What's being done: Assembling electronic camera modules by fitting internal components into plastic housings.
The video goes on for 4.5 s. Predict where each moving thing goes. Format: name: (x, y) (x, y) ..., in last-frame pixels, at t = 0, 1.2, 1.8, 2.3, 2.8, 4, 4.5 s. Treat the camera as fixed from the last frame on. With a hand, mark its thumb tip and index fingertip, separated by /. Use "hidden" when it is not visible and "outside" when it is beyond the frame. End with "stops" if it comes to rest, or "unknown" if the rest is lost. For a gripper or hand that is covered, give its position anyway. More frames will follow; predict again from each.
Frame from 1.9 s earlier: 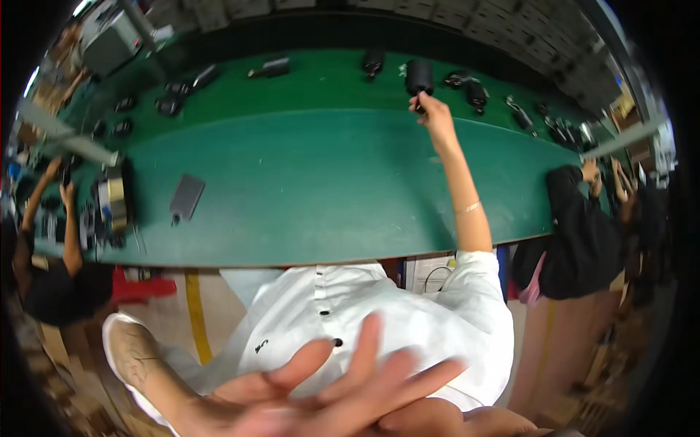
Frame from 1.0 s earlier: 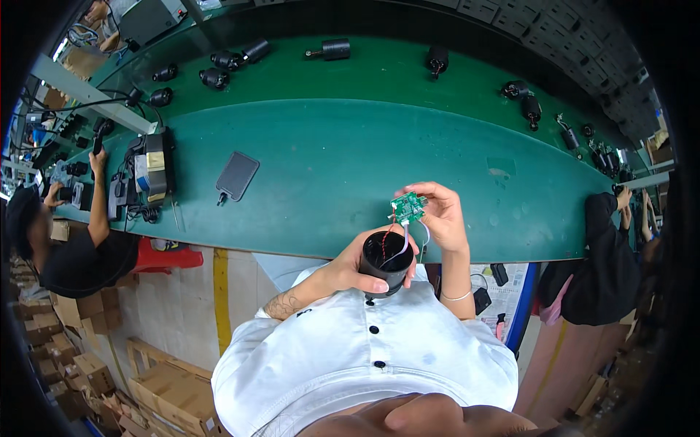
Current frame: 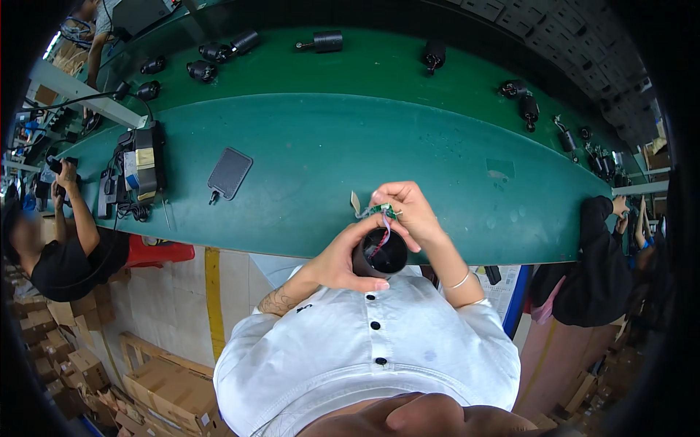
black cylindrical camera housing with wired circuit board: (381, 253) (380, 247) (380, 231) (369, 238) (365, 241) (351, 235) (353, 233)
left hand: (389, 287)/(405, 234) (374, 277)/(391, 224) (403, 250)/(391, 194) (396, 235)/(372, 197) (383, 225)/(369, 206) (370, 222)/(326, 191) (372, 223)/(327, 183)
right hand: (367, 207)/(374, 217) (411, 204)/(420, 198) (396, 233)/(399, 230) (381, 248)/(385, 248) (370, 250)/(366, 252) (357, 244)/(358, 213) (353, 247)/(353, 217)

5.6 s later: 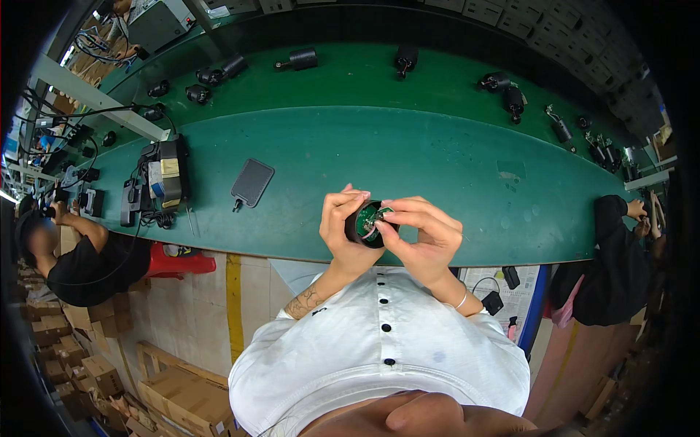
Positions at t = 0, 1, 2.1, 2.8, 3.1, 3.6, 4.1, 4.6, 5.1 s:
black cylindrical camera housing with wired circuit board: (369, 224) (377, 229) (386, 240) (378, 249) (382, 251) (386, 233) (450, 65) stops
black cylindrical camera housing with wired circuit board: (513, 101) (513, 101) (513, 101) (513, 101) (513, 101) (513, 101) (513, 101) (511, 94) (432, 182)
left hand: (394, 217)/(367, 196) (389, 215)/(374, 209) (393, 247)/(403, 220) (385, 254)/(393, 226) (388, 256)/(398, 229) (392, 241)/(395, 199) (374, 217)/(372, 185) (367, 209)/(369, 187) (419, 220)/(414, 182)
right hand: (378, 237)/(382, 226) (377, 233)/(390, 204) (386, 236)/(393, 198) (379, 244)/(385, 207) (382, 247)/(397, 215) (392, 223)/(392, 206) (473, 123)/(451, 118) (504, 113)/(510, 105) (436, 226)/(437, 198)

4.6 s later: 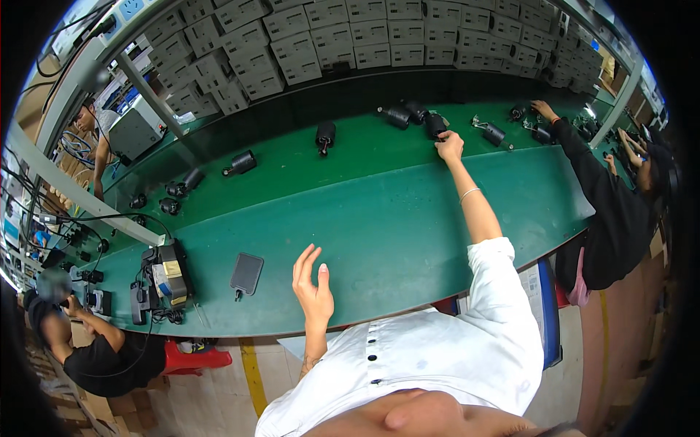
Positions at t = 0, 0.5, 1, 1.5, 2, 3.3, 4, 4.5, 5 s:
black cylindrical camera housing with wired circuit board: (435, 125) (363, 229) (369, 286) (361, 288) (353, 295) (348, 278) (343, 283) (342, 284) (357, 306)
left hand: (324, 267)/(323, 250) (368, 263)/(357, 235) (389, 310)/(388, 270) (372, 312)/(383, 269) (370, 327)/(377, 279) (381, 304)/(353, 260) (381, 306)/(365, 265) (380, 292)/(364, 263) (386, 302)/(371, 281)
right hand: (438, 144)/(441, 135) (392, 264)/(386, 241) (382, 247)/(376, 238) (394, 247)/(391, 223) (384, 257)/(371, 237) (388, 257)/(391, 248) (383, 274)/(384, 276) (373, 285)/(360, 287) (379, 302)/(366, 306)

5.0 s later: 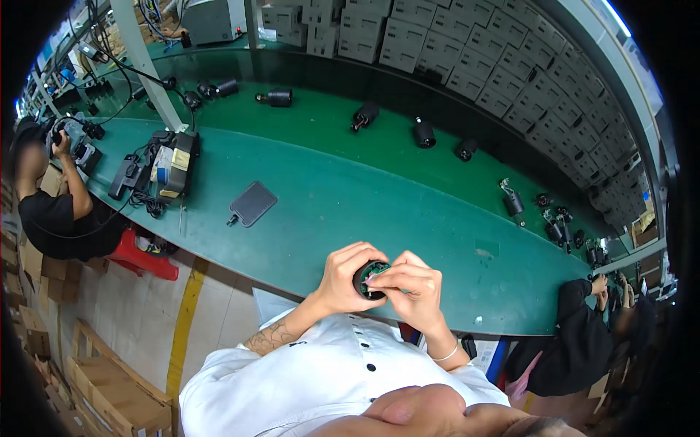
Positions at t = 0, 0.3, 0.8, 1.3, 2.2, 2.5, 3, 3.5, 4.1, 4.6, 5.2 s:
black cylindrical camera housing with wired circuit board: (372, 280) (365, 306) (382, 346) (375, 366) (388, 367) (392, 355) (390, 338) (387, 335) (381, 331) (382, 333) (405, 318)
left hand: (384, 290)/(384, 264) (379, 310)/(376, 289) (388, 350)/(395, 334) (380, 369)/(388, 351) (390, 371)/(405, 332) (396, 349)/(403, 324) (394, 341)/(401, 315) (394, 335)/(392, 318) (392, 327)/(390, 313) (388, 331)/(391, 318) (394, 352)/(397, 320)
right hand: (380, 287)/(371, 284) (369, 314)/(365, 310) (384, 351)/(385, 348) (379, 370)/(380, 366) (382, 374)/(391, 353) (394, 359)/(407, 345) (394, 341)/(397, 338) (387, 336)/(390, 336) (378, 332)/(382, 330) (378, 337)/(399, 309) (404, 321)/(428, 305)

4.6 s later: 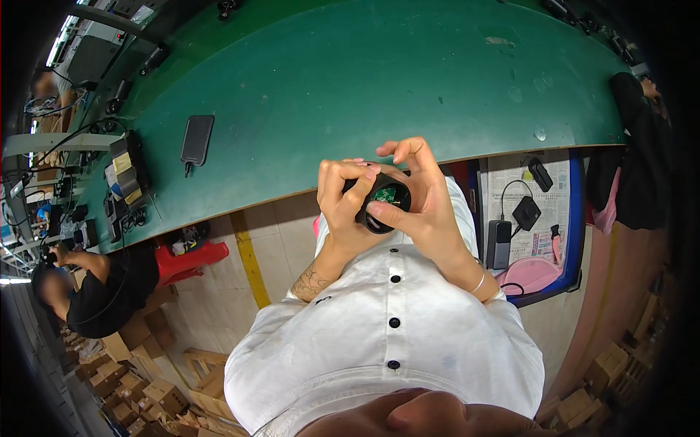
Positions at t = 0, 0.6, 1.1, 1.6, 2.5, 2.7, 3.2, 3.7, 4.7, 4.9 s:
black cylindrical camera housing with wired circuit board: (378, 202) (406, 162) (418, 141) outside outside stops
black cylindrical camera housing with wired circuit board: outside outside outside outside (452, 36) (428, 124) (445, 228) (438, 217) (417, 192) (420, 176)
left hand: (399, 194)/(380, 173) (413, 225)/(388, 171) (359, 228)/(409, 151) (422, 163)/(383, 107) (426, 116)/(389, 64) (451, 132)/(422, 79) (460, 253)/(468, 217) (453, 241)/(461, 203) (444, 224)/(436, 156) (437, 209)/(421, 147)
right hand: (372, 211)/(387, 154) (407, 169)/(435, 129) (403, 162)/(429, 139) (365, 7)/outside (427, 50)/(448, 9) (420, 155)/(436, 92) (465, 126)/(439, 116) (450, 148)/(449, 145) (451, 149)/(448, 135) (460, 141)/(463, 126)

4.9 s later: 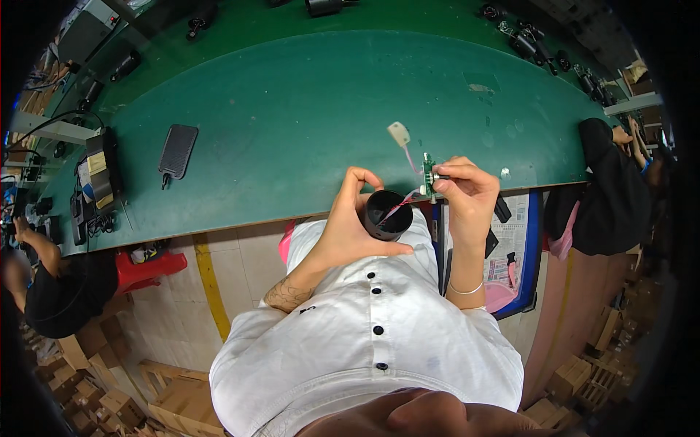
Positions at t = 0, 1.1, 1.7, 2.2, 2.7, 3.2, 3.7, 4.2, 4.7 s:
black cylindrical camera housing with wired circuit board: (386, 215) (385, 220) (374, 231) (380, 237) (377, 241) (374, 233) (369, 221) (356, 219) (355, 229)
left hand: (400, 246)/(390, 189) (405, 242)/(401, 180) (397, 238)/(392, 178) (392, 246)/(402, 178) (390, 252)/(347, 158) (380, 248)/(359, 147) (383, 231)/(351, 149) (378, 215)/(337, 155) (382, 227)/(342, 175)
right hand: (425, 186)/(430, 174) (405, 222)/(402, 222) (398, 241)/(391, 242) (400, 243)/(392, 239) (379, 245)/(366, 218) (375, 238)/(361, 207) (370, 229)/(366, 215) (371, 233)/(381, 224) (361, 240)/(362, 233)

